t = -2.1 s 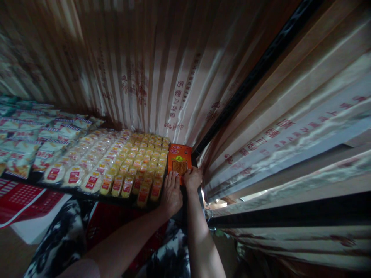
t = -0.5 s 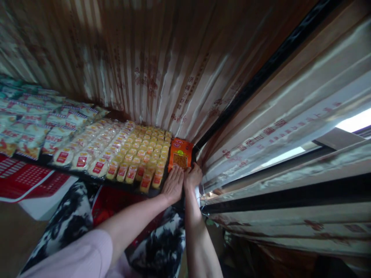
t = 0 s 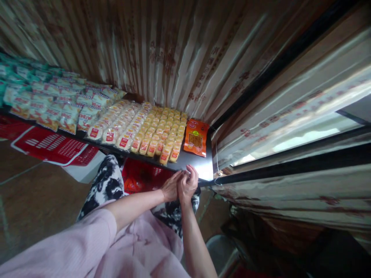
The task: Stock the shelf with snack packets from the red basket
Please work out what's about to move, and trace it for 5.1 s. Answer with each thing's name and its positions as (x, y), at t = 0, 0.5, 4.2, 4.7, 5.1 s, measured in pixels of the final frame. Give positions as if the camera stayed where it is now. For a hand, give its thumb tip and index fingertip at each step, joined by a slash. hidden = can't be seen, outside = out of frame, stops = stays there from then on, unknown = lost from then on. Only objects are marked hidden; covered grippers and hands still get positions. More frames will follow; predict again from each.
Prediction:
orange snack packet: hidden hidden (152, 186) (154, 195) (161, 200)
left hand: (186, 188)/(192, 179) (143, 184)/(146, 178) unknown
right hand: (188, 173)/(186, 167) (152, 184)/(150, 178) (155, 181)/(157, 176) (163, 189)/(161, 180) (171, 192)/(170, 182)

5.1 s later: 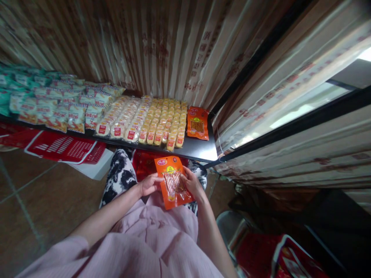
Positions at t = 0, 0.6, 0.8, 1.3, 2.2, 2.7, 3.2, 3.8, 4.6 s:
orange snack packet: (173, 182) (179, 181) (182, 180) (188, 182) (200, 179) (196, 174) (196, 170) (196, 165) (198, 161)
left hand: (165, 181)/(168, 176) (173, 178)/(176, 176) (178, 177)/(181, 176) (191, 178)/(192, 178) (187, 174)/(187, 171) (191, 171)/(189, 173) (194, 166)/(192, 170) (197, 162)/(197, 165) (201, 158)/(201, 162)
right hand: (180, 175)/(179, 167) (186, 173)/(186, 168) (188, 173)/(187, 169) (185, 178)/(185, 168) (208, 179)/(206, 172) (205, 172)/(202, 170) (206, 169)/(200, 168) (203, 166)/(202, 163) (204, 163)/(207, 159)

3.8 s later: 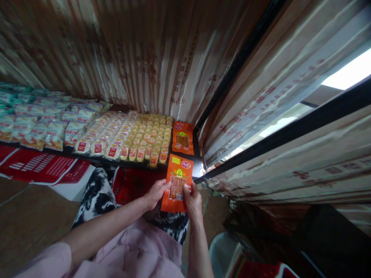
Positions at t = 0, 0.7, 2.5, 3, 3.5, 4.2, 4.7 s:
orange snack packet: (177, 184) (180, 179) (180, 180) (178, 185) (179, 183) (183, 169) (183, 165)
left hand: (175, 181)/(178, 183) (178, 177)/(181, 181) (179, 182)/(186, 182) (177, 180)/(185, 184) unknown
right hand: (185, 184)/(186, 180) (186, 181)/(191, 175) (182, 185)/(185, 179) (184, 188)/(191, 183) (187, 190)/(187, 186) (190, 178)/(190, 177) (190, 171)/(192, 171)

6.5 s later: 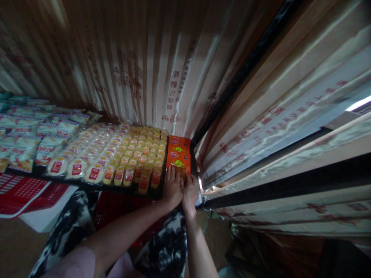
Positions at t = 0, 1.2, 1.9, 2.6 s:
left hand: (179, 180)/(178, 173) (178, 181)/(178, 169) (176, 180)/(178, 168) (176, 205)/(180, 190)
right hand: (183, 179)/(185, 174) (182, 168)/(185, 164) (182, 168)/(185, 163) (183, 176)/(183, 170)

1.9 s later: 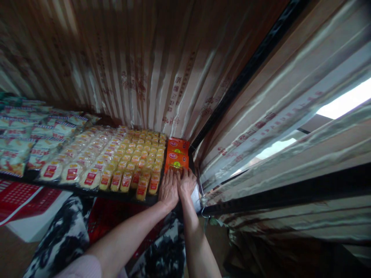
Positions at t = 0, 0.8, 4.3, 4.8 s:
left hand: (175, 185)/(176, 173) (174, 211)/(178, 195) (120, 221)/(123, 221) (119, 221)/(118, 215)
right hand: (180, 172)/(183, 167) (181, 181)/(181, 175) (136, 218)/(136, 215) (132, 225)/(130, 222)

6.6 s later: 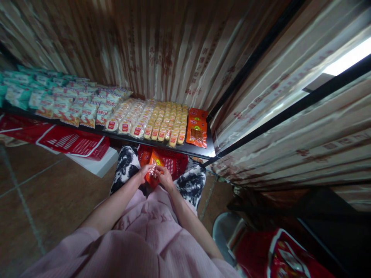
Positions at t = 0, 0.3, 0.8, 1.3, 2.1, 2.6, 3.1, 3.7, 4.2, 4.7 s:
orange snack packet: (154, 169) (153, 168) (154, 165) (162, 164) (183, 161) (193, 156) (198, 151) (202, 141) (200, 138) (199, 137)
right hand: (156, 172)/(156, 168) (161, 171)/(161, 168) (159, 171)/(162, 172) (172, 165)/(172, 165) (191, 165)/(190, 161) unknown

